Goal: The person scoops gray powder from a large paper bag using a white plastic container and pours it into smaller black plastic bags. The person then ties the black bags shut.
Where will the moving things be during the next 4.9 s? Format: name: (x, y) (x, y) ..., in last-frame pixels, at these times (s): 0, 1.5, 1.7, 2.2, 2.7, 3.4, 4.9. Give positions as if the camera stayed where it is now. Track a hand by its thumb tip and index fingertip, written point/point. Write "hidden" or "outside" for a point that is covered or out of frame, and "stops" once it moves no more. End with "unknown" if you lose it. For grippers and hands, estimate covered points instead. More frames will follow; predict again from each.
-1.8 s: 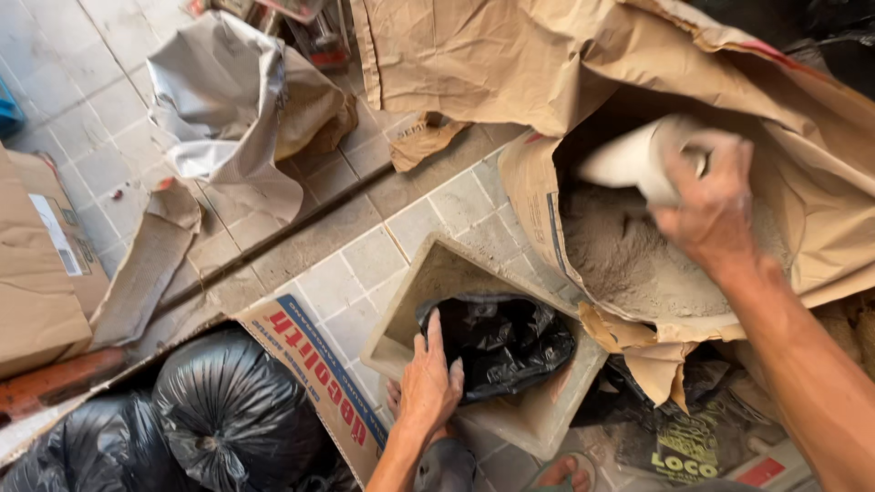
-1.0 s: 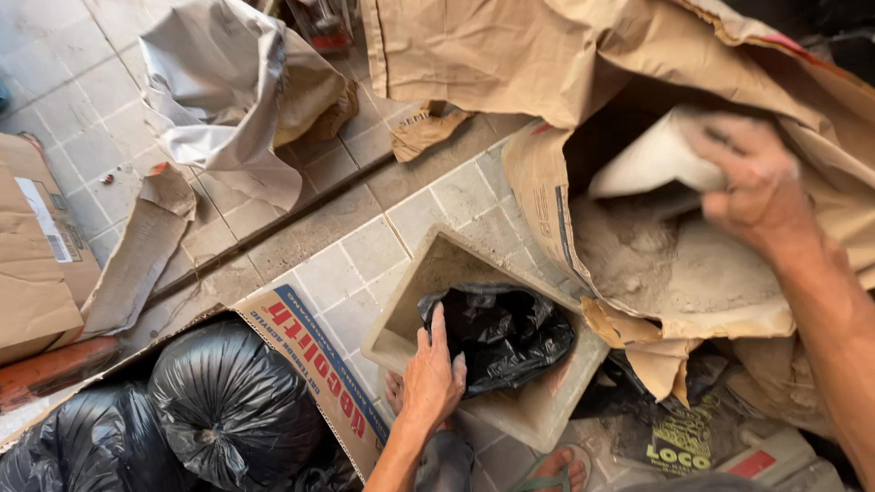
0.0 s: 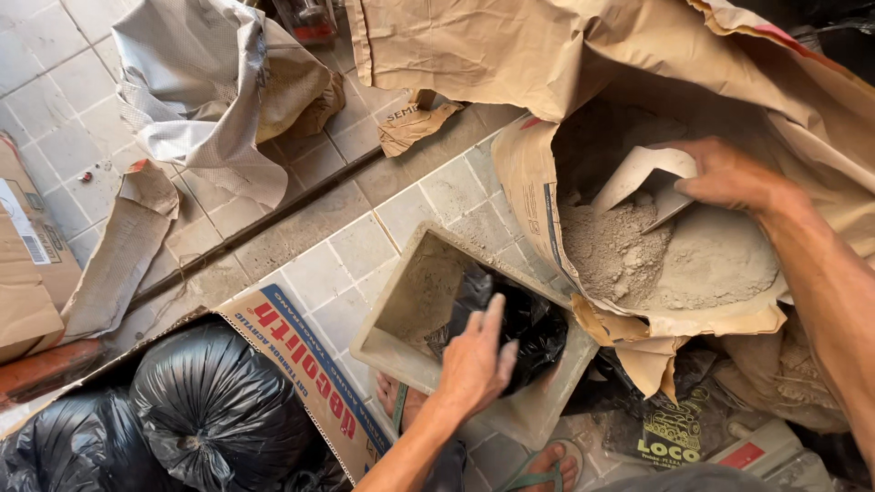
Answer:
white plastic scoop: (645, 186) (632, 216) (637, 222) (639, 234) (639, 223) (628, 318) (527, 350)
open black plastic bag: (509, 328) (532, 316) (532, 320) (528, 316) (504, 321) (484, 353) (491, 343)
left hand: (516, 345)/(499, 294) (594, 346)/(585, 270) (601, 352)/(578, 266) (603, 346)/(576, 271) (549, 356)/(544, 287) (447, 361)/(439, 323) (489, 391)/(499, 338)
right hand: (688, 187)/(643, 146) (662, 207)/(634, 186) (668, 213)/(648, 190) (675, 227)/(659, 221) (678, 226)/(677, 213) (684, 327)/(674, 314) (517, 367)/(541, 355)

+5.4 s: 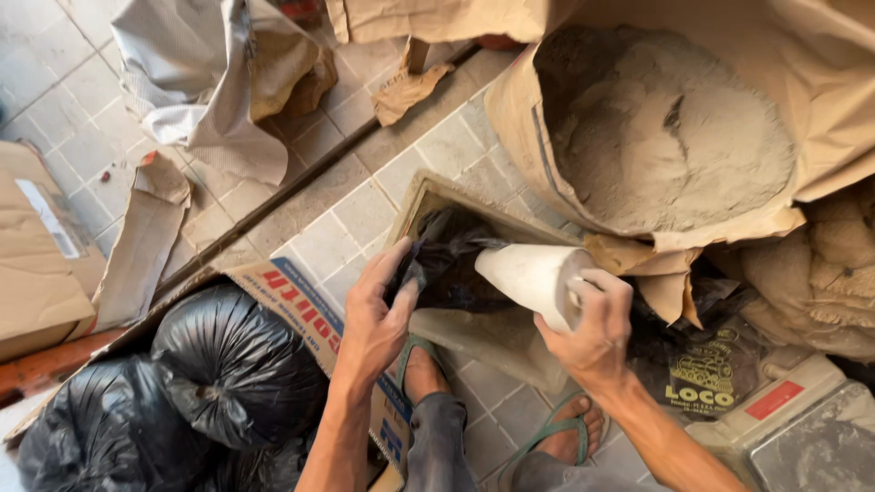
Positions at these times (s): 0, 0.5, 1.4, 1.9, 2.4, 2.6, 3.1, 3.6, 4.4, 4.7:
white plastic scoop: (536, 279) (822, 119) (684, 150) (619, 146) (641, 167) (634, 165) (613, 148) (604, 156) (650, 147) (639, 250)
open black plastic bag: (451, 262) (466, 258) (475, 259) (475, 259) (475, 259) (475, 259) (475, 259) (475, 259) (475, 259) (478, 266)
left hand: (412, 281)/(409, 239) (490, 294)/(500, 262) (612, 216)/(550, 199) (618, 191)/(564, 177) (589, 191)/(555, 193) (588, 192)/(557, 191) (553, 184)/(527, 165) (576, 191)/(540, 154) (473, 277)/(425, 227) (439, 274)/(440, 274)
right hand: (540, 307)/(574, 284) (827, 133)/outside (684, 172)/(717, 113) (606, 172)/(630, 110) (653, 188)/(671, 129) (645, 182)/(661, 133) (621, 158)/(632, 108) (637, 166)/(645, 116) (701, 174)/(745, 188) (695, 277)/(705, 288)

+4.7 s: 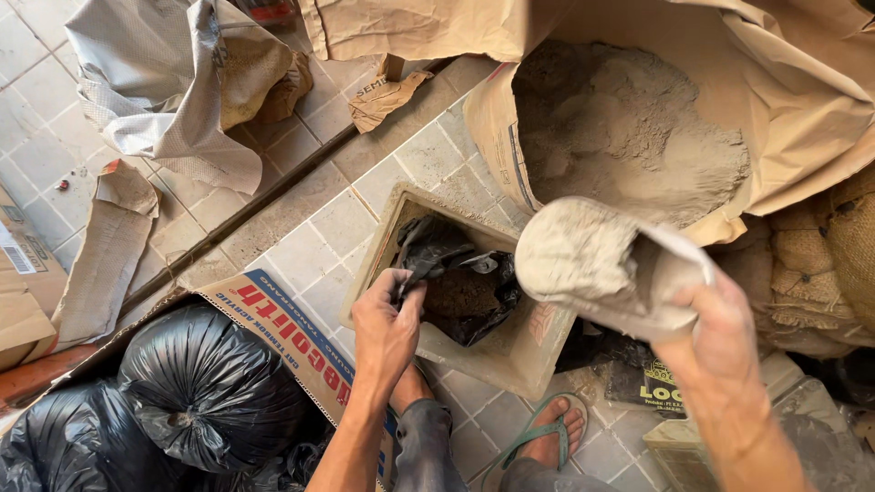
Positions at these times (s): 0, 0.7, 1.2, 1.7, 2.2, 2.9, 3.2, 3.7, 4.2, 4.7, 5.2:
white plastic scoop: (612, 267) (448, 271) (507, 270) (648, 76) (609, 69) (583, 119) (576, 140) (582, 184) (586, 196) (636, 208) (493, 320)
open black plastic bag: (458, 280) (417, 260) (421, 267) (436, 258) (436, 258) (436, 258) (436, 258) (436, 258) (436, 258) (436, 258) (432, 273)
left hand: (419, 288)/(420, 289) (419, 275)/(423, 276) (398, 256)/(405, 250) (499, 246)/(466, 217) (573, 169)/(504, 132) (577, 176)/(500, 140) (576, 193)/(502, 160) (539, 200)/(501, 178) (507, 218)/(499, 189) (432, 283)/(389, 252) (410, 277)/(409, 277)
right hand: (665, 293)/(674, 304) (441, 272)/(441, 245) (524, 286)/(555, 256) (661, 84)/(690, 21) (623, 89)/(654, 26) (606, 130)/(605, 83) (598, 150)/(582, 108) (616, 195)/(603, 167) (643, 205)/(633, 182) (683, 232)/(663, 193) (509, 317)/(515, 321)

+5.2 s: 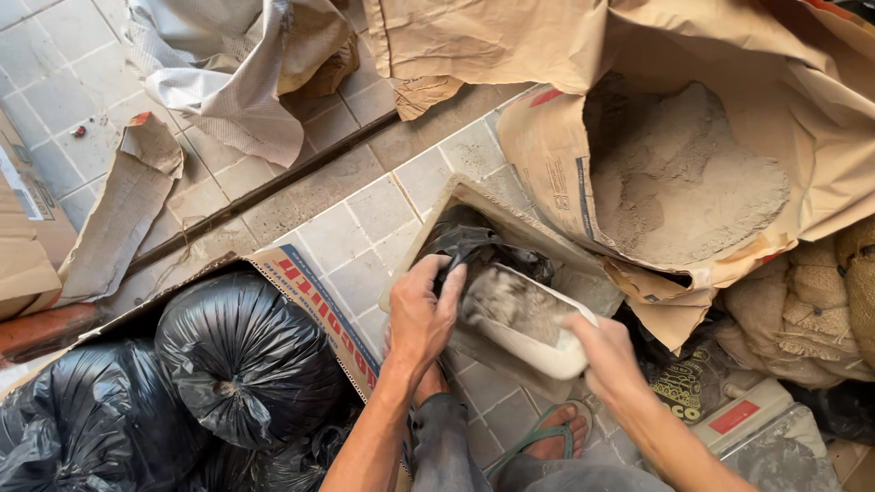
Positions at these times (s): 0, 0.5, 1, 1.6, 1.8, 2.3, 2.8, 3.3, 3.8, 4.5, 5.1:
white plastic scoop: (530, 320) (486, 267) (511, 232) (515, 247) (524, 260) (623, 276) (765, 251) (803, 232) (811, 162) (802, 167) (754, 199)
open black plastic bag: (485, 267) (457, 260) (462, 266) (464, 276) (466, 272) (467, 268) (478, 272) (504, 287) (499, 291) (499, 285) (506, 287)
left hand: (467, 267)/(464, 267) (447, 252)/(450, 263) (503, 312)/(494, 301) (532, 350)/(529, 340) (524, 342)/(522, 340) (543, 329)/(495, 302) (573, 313)/(559, 346) (540, 292)/(516, 265) (431, 257)/(425, 265) (476, 285)/(452, 285) (508, 273)/(494, 267)
right hand: (550, 318)/(550, 323) (480, 285)/(485, 252) (520, 249)/(534, 202) (523, 271)/(531, 217) (538, 281)/(545, 231) (664, 286)/(698, 224) (843, 270)/(850, 243) outside (818, 178)/outside (771, 184)/(872, 115) (761, 199)/(829, 152)

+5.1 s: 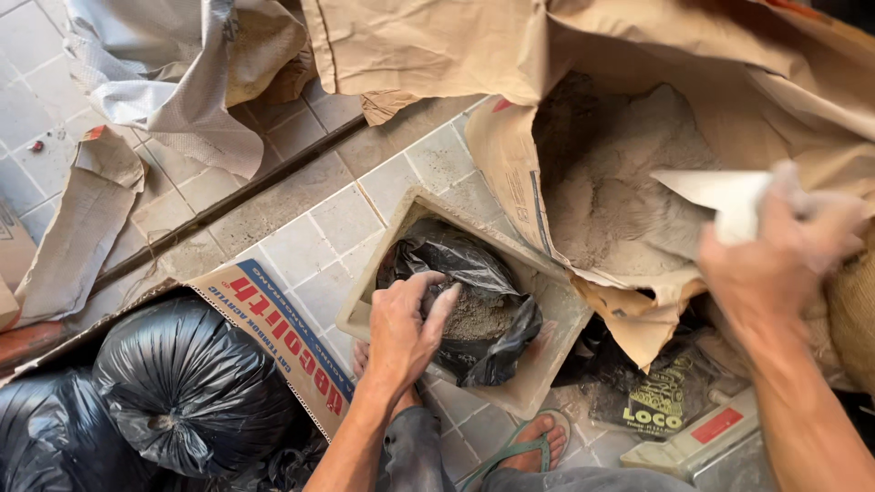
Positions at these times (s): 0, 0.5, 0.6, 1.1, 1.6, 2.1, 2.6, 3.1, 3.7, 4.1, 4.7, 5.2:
white plastic scoop: (718, 208) (693, 139) (691, 143) (666, 162) (726, 141) (656, 121) (628, 193) (612, 188) (591, 199) (599, 210) (645, 191) (587, 302)
left hand: (457, 290)/(446, 282) (469, 266)/(456, 258) (473, 262)/(458, 253) (531, 264)/(514, 250) (534, 268)/(518, 250) (543, 268)/(521, 251) (517, 225)/(533, 219) (518, 192)/(507, 194) (525, 204)/(510, 200) (538, 218)/(523, 196) (422, 304)/(373, 256) (410, 294)/(396, 311)
right hand: (726, 208)/(795, 159) (660, 160)/(732, 95) (664, 163)/(727, 103) (653, 185)/(707, 123) (769, 159)/(783, 99) (657, 148)/(710, 101) (643, 203)/(643, 182) (616, 199)/(621, 166) (613, 205)/(601, 165) (631, 214)/(641, 201) (689, 223)/(697, 219) (642, 330)/(635, 310)

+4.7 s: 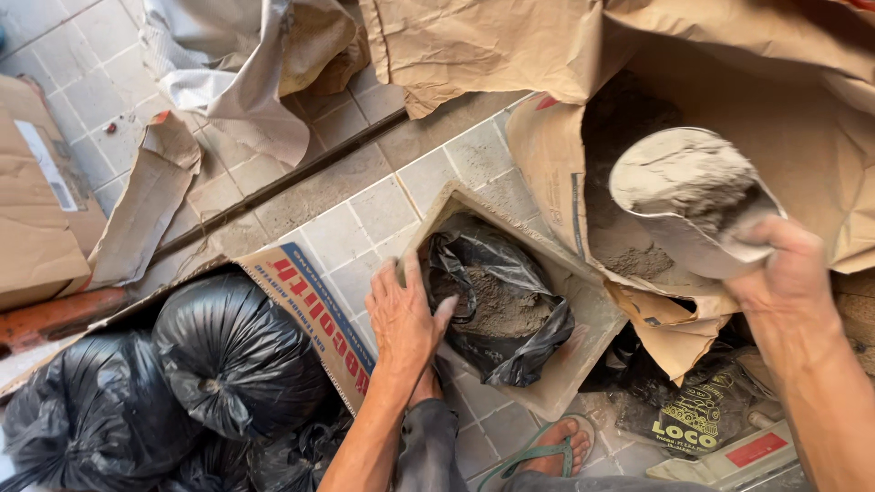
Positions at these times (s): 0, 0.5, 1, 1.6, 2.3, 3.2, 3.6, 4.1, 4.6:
white plastic scoop: (694, 201) (625, 311) (529, 331) (543, 323) (749, 174) (636, 169) (620, 193) (613, 210) (701, 194)
open black plastic bag: (495, 298) (481, 301) (474, 304) (474, 306) (497, 308) (484, 305) (484, 305) (484, 305) (500, 299)
left hand: (454, 302)/(409, 251) (444, 290)/(429, 307) (452, 283)/(472, 298) (432, 282)/(476, 295) (455, 261)/(438, 261) (545, 148)/(539, 157) (557, 165)/(539, 166) (578, 162)/(548, 153) (453, 287)/(440, 250)
right hand: (742, 237)/(751, 233) (683, 345)/(676, 323) (545, 345)/(565, 320) (554, 339)/(555, 321) (762, 172)/(840, 126) (663, 170)/(661, 141) (644, 210)/(647, 180) (660, 221)/(656, 200) (741, 238)/(748, 211)

